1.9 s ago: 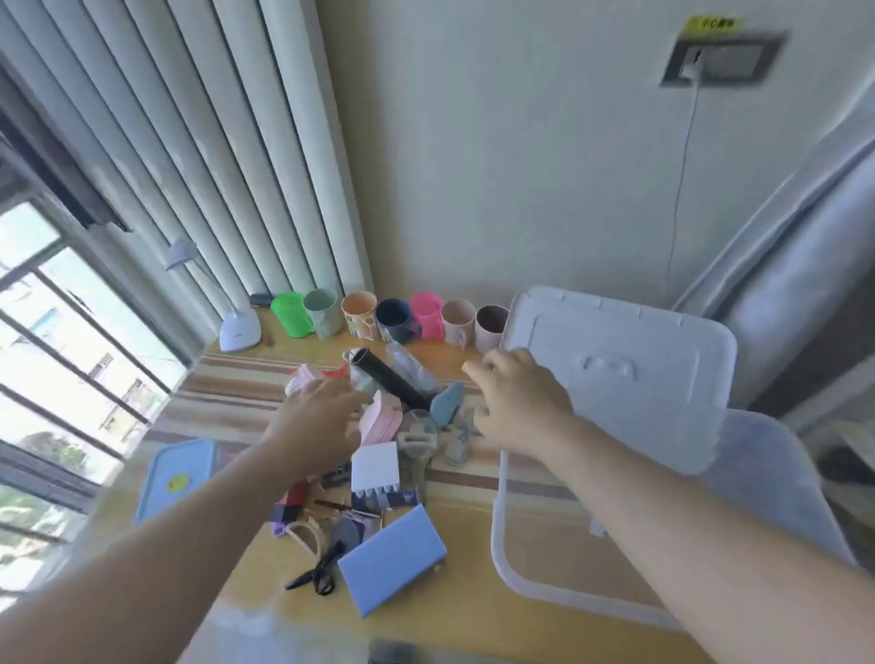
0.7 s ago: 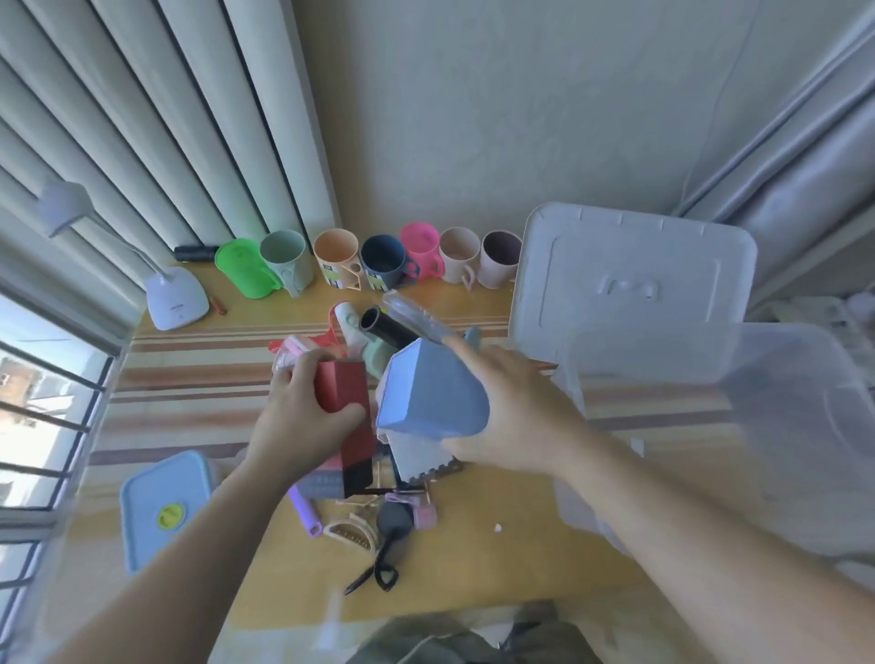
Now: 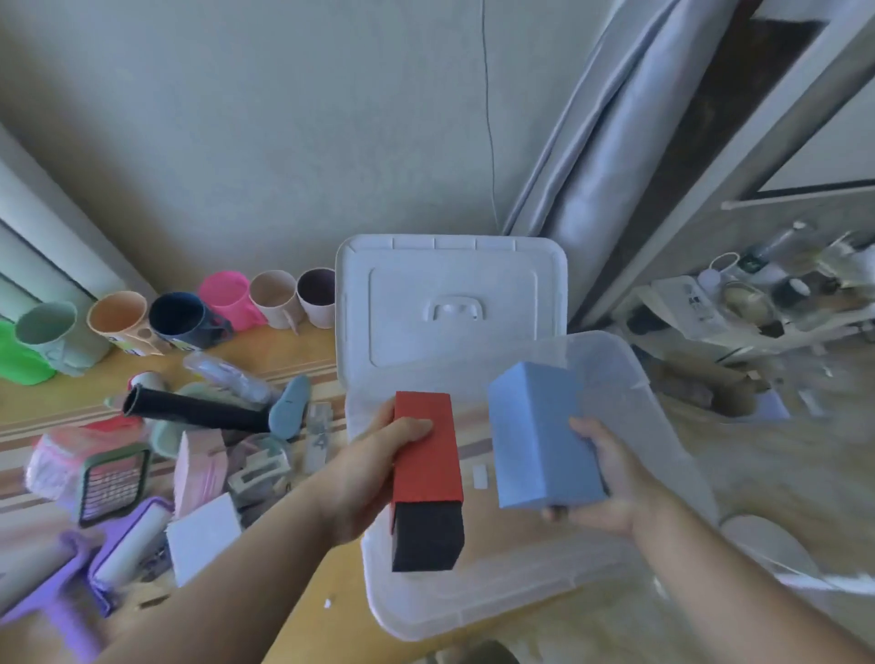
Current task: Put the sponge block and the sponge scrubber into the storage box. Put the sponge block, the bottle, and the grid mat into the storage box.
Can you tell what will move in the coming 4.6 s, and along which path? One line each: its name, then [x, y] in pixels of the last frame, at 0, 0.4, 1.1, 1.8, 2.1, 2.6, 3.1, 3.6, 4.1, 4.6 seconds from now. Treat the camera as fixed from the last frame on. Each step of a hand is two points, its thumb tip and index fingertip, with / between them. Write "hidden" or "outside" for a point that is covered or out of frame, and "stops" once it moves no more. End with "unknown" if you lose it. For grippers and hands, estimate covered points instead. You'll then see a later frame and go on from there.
light blue block: [541, 435] [433, 441] [406, 449] stops
red and black block: [425, 476] [417, 447] [491, 459] [452, 449] stops
white box with grid side: [205, 537] [205, 537] [205, 537] [205, 537] [205, 537] [60, 639] [125, 541] [404, 447] [443, 471] [501, 441]
clear bottle with dark cap: [262, 527] [262, 527] [262, 527] [262, 527] [262, 527] [224, 555] [275, 506] [531, 435] [490, 432] [491, 433]
left hand: [427, 432]/[434, 415] [406, 408]/[387, 380] [480, 431]/[448, 396] [227, 569]/[192, 506] [218, 576]/[197, 496] outside/[29, 615] [168, 576]/[99, 513] [428, 495]/[384, 407] [472, 514]/[426, 433] [540, 449]/[487, 424]
right hand: [553, 439]/[524, 442] [413, 478]/[435, 425] [514, 501]/[495, 437] [444, 490]/[461, 427] [354, 448]/[342, 416] [268, 557]/[243, 509] [285, 563]/[292, 486] [527, 460]/[543, 448] [474, 451]/[503, 431] [528, 489]/[509, 441]

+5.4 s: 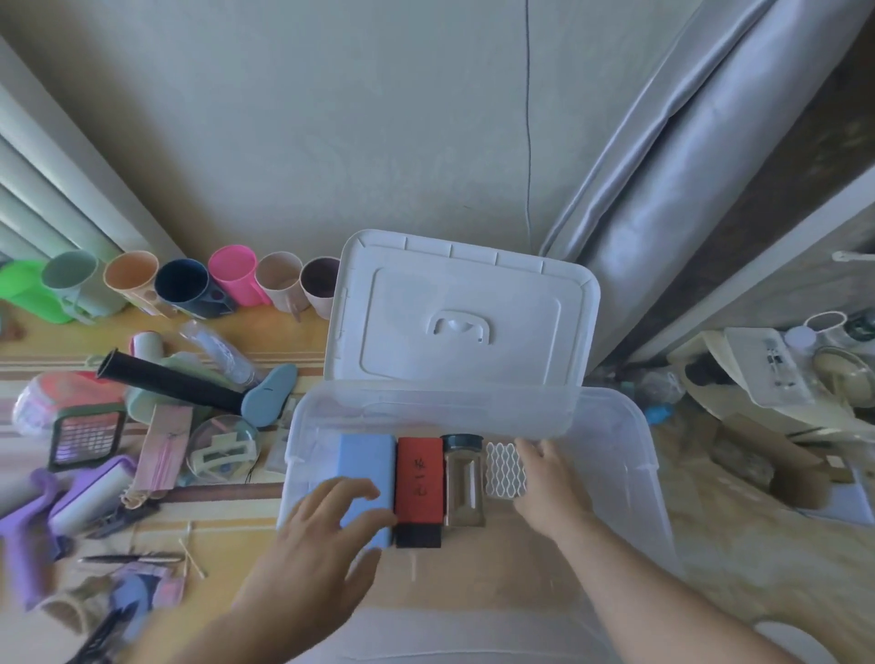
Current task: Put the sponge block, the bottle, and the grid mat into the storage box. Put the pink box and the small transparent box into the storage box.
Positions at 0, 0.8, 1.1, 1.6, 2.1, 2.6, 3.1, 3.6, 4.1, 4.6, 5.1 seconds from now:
pink box: [164, 446] [164, 446] [175, 440] [129, 467] [239, 493] [432, 508] [414, 536] [443, 529] [551, 462] [541, 452] [558, 464]
small round transparent container: [221, 449] [221, 449] [221, 449] [185, 434] [436, 479] [592, 501] [515, 526] stops
left hand: [371, 558]/[387, 530] [154, 495]/[132, 427] [170, 483]/[161, 407] [113, 512]/[109, 422] [226, 581]/[208, 429] [436, 570]/[444, 450] [422, 597]/[421, 474] [442, 585]/[427, 456] [406, 574]/[424, 497] [357, 587]/[380, 567] [267, 529]/[279, 479]
right hand: [524, 499]/[516, 449] [287, 425]/[275, 408] [198, 479]/[193, 408] [144, 470]/[187, 396] [421, 485]/[452, 442] [584, 522]/[614, 477] [504, 574]/[532, 535] [449, 529]/[455, 485] [565, 477]/[567, 438] [527, 468]/[552, 453] [407, 474]/[419, 426]

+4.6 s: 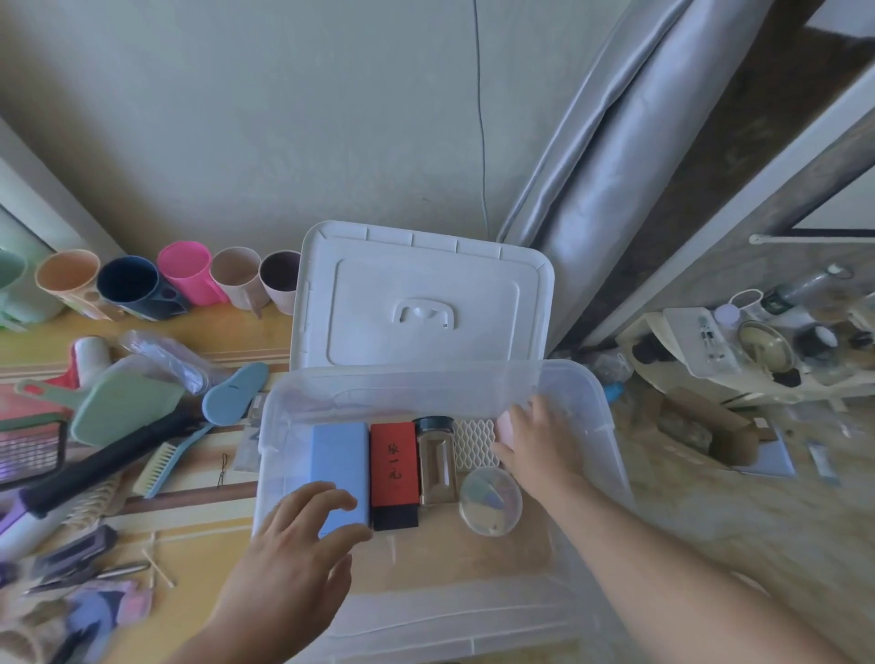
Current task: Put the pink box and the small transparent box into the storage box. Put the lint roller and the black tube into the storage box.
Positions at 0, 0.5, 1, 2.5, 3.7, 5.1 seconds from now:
pink box: [509, 429] [526, 436] stops
purple lint roller with bare cardboard core: outside outside outside [279, 459] [360, 474] [379, 556]
black tube: [109, 463] [109, 463] [88, 464] [426, 446] [391, 573] [391, 573]
left hand: [342, 565]/[363, 545] [245, 518]/[255, 467] outside [216, 516]/[226, 551] [357, 530]/[366, 520] [386, 615]/[356, 646]
right hand: [497, 441]/[520, 425] [384, 453]/[393, 407] [94, 483]/[79, 452] [443, 478]/[434, 437] [430, 523]/[417, 483] [440, 534]/[418, 551]

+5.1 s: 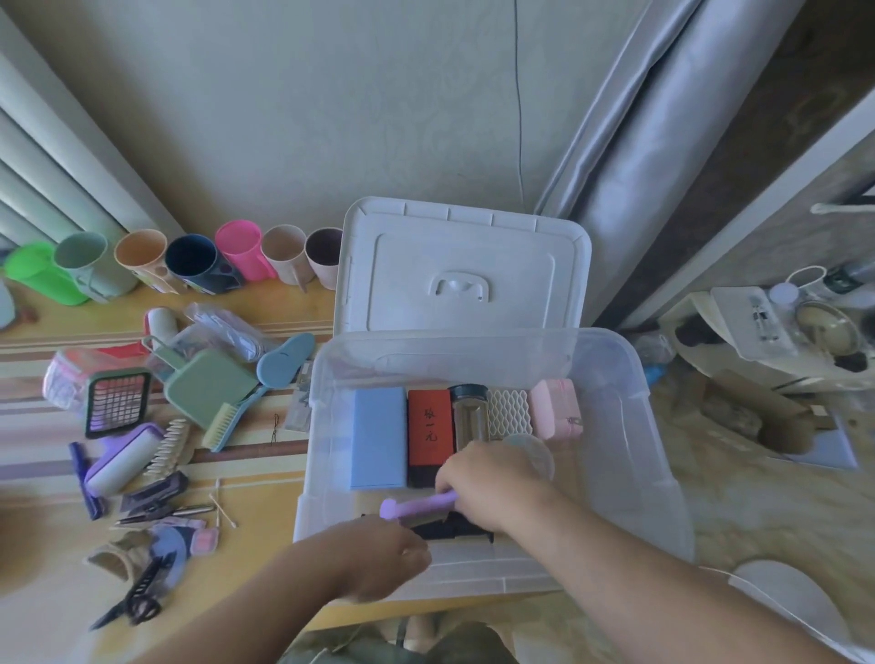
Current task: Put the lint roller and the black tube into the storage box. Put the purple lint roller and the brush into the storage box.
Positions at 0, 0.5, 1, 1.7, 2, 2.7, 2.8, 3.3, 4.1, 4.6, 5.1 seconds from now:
purple lint roller with bare cardboard core: [417, 508] [387, 499] [395, 515] hidden hidden [404, 535] [404, 535] [404, 535] [404, 535] [395, 499] [411, 493]
purple lint roller with white roll: [123, 459] [123, 459] [123, 459] [132, 448] [78, 442] [159, 397] [232, 396] [434, 444] [469, 486] stops
beige toothed hair clip: [168, 449] [168, 449] [168, 449] [168, 449] [167, 444] [333, 400] [436, 418] [502, 399] [513, 404] stops
left hand: [424, 554]/[397, 579] [407, 550]/[396, 542] [266, 528]/[285, 514] [121, 477]/[119, 427] [77, 477]/[87, 433] [155, 422]/[103, 382] [223, 420]/[180, 367] [440, 439]/[433, 446] [412, 479]/[444, 446] [425, 539]/[418, 539] [413, 482]/[413, 492]
right hand: [474, 488]/[454, 502] [408, 494]/[405, 505] [408, 541]/[377, 506] [156, 459]/[145, 434] [150, 476]/[146, 454] [304, 416]/[328, 364] [405, 433]/[429, 398] [503, 406]/[511, 396] [485, 466]/[489, 468] [483, 493]/[479, 497] [489, 474]/[487, 485]

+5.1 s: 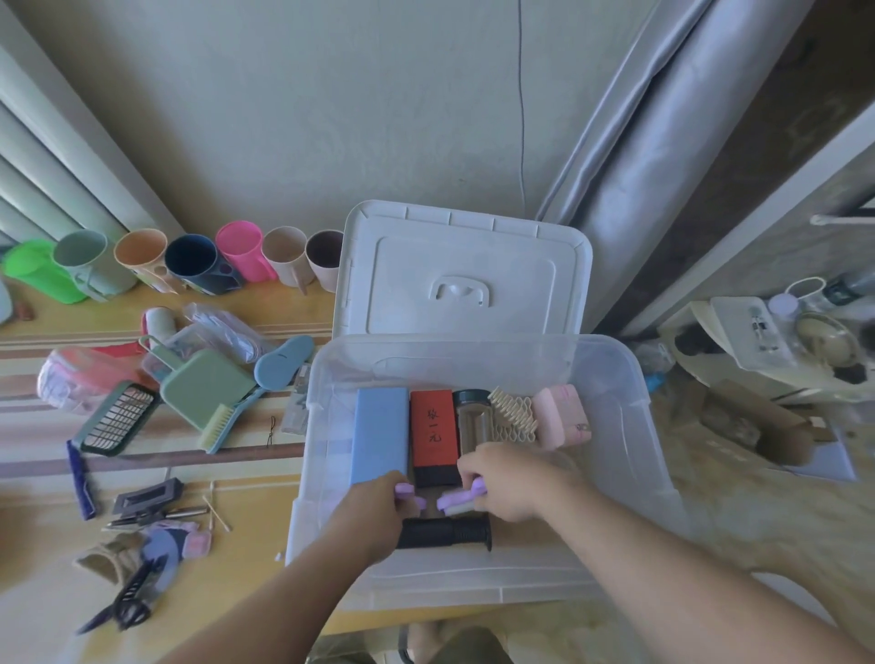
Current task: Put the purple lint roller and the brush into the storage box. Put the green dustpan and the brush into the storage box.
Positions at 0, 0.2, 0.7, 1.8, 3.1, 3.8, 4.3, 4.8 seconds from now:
light green mini dustpan with brush: [205, 386] [205, 386] [205, 386] [187, 392] [165, 404] [549, 436] [560, 478] [534, 522]
dark green grid tray: [118, 418] [118, 418] [118, 418] [127, 427] [113, 465] [415, 399] [428, 418] [414, 455]
left hand: [410, 487]/[410, 498] [403, 480]/[392, 472] [325, 476]/[337, 432] [111, 448]/[111, 433] [81, 467]/[89, 453] [395, 403]/[410, 386] [408, 423]/[424, 406] [392, 461]/[409, 441]
right hand: [487, 480]/[485, 491] [481, 479]/[485, 488] [433, 429]/[433, 375] [168, 367]/[162, 356] [194, 461]/[169, 462] [632, 496]/[597, 481] [600, 478]/[605, 482] [561, 499]/[549, 486]

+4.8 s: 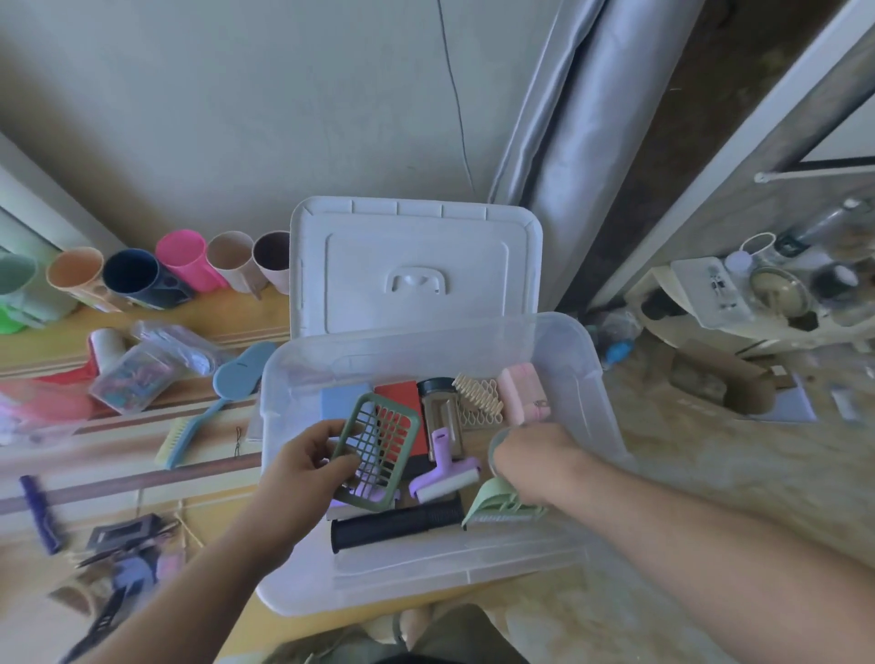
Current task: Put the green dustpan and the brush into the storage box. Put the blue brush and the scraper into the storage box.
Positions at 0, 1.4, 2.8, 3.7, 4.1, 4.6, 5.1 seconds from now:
light green mini dustpan with brush: [502, 501] [351, 413] [361, 409] stops
dark green grid tray: [376, 450] [290, 429] [514, 498] hidden hidden hidden [470, 512]
blue long-handled brush with yellow bristles: [186, 435] [186, 435] [186, 435] [186, 435] [199, 412] [113, 409] [330, 394]
blue oval scrubber with handle: [243, 371] [243, 371] [243, 371] [243, 371] [229, 382] [186, 372] [450, 414]
left hand: [351, 461]/[366, 439] [280, 454]/[284, 414] [379, 481]/[396, 466] [124, 460]/[137, 431] [174, 455]/[203, 427] [70, 434]/[92, 406] [289, 413]/[299, 401]
right hand: [527, 476]/[515, 464] [395, 414]/[386, 418] [534, 508]/[534, 486] [180, 376]/[168, 368] [246, 394]/[212, 356] [195, 383]/[187, 376] [446, 432]/[438, 416]

